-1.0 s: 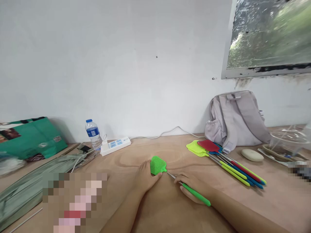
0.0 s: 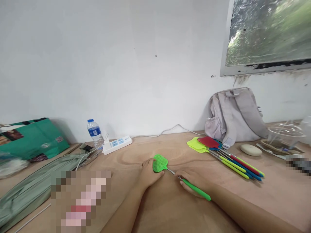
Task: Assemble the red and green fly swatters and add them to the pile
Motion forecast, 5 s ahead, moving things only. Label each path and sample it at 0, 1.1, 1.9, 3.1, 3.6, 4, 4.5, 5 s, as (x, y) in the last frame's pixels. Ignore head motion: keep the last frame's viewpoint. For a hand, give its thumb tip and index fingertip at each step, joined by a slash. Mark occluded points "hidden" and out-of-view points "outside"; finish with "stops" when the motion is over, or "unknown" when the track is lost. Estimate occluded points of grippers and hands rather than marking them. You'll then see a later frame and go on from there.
green telescopic fly swatter: (175, 174) (181, 181) (170, 172) (188, 171) (192, 168) (194, 167) (203, 160) (213, 159)
left hand: (162, 172)/(156, 160) (162, 184)/(165, 178) (152, 174)/(155, 170) (170, 184)/(170, 188) (169, 182)/(169, 191) (164, 181)/(163, 190) (157, 177)/(157, 185) (151, 178)/(153, 185)
right hand: (182, 183)/(176, 180) (192, 170)/(195, 182) (194, 160)/(199, 161) (189, 164)/(188, 169) (194, 158)/(194, 163) (198, 155)/(200, 162) (222, 143)/(226, 152) (242, 139)/(238, 135)

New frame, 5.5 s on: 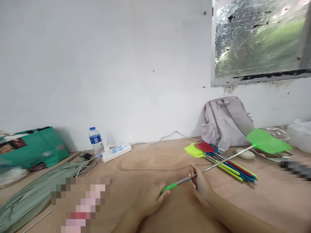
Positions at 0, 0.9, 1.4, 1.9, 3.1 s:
green telescopic fly swatter: (221, 162) (221, 157) (224, 156) (219, 162) (227, 167)
left hand: (169, 191)/(164, 197) (151, 180)/(150, 184) (148, 178)/(146, 181) (143, 176)/(142, 177) (160, 186)/(162, 184)
right hand: (192, 163)/(193, 174) (220, 144)/(224, 157) (220, 144)/(225, 156) (202, 155)/(204, 162) (192, 163)/(193, 173)

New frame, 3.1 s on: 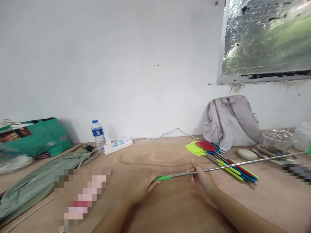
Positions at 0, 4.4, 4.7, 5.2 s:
green telescopic fly swatter: (228, 166) (170, 184) (166, 178) (168, 177)
right hand: (193, 160)/(193, 171) (201, 186)/(205, 189) (197, 172)/(200, 177) (184, 178)/(185, 181)

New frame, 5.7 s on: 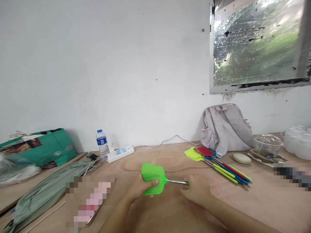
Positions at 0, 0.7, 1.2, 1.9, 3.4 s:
green telescopic fly swatter: (171, 181) (187, 159) (215, 157) (218, 159) (218, 159)
left hand: (161, 182)/(159, 177) (139, 172)/(140, 170) (140, 172)/(141, 174) (163, 186)/(163, 189) (157, 188)/(157, 192)
right hand: (186, 188)/(187, 189) (204, 170)/(197, 166) (226, 163)/(225, 162) (179, 183)/(184, 189) (190, 192)/(194, 197)

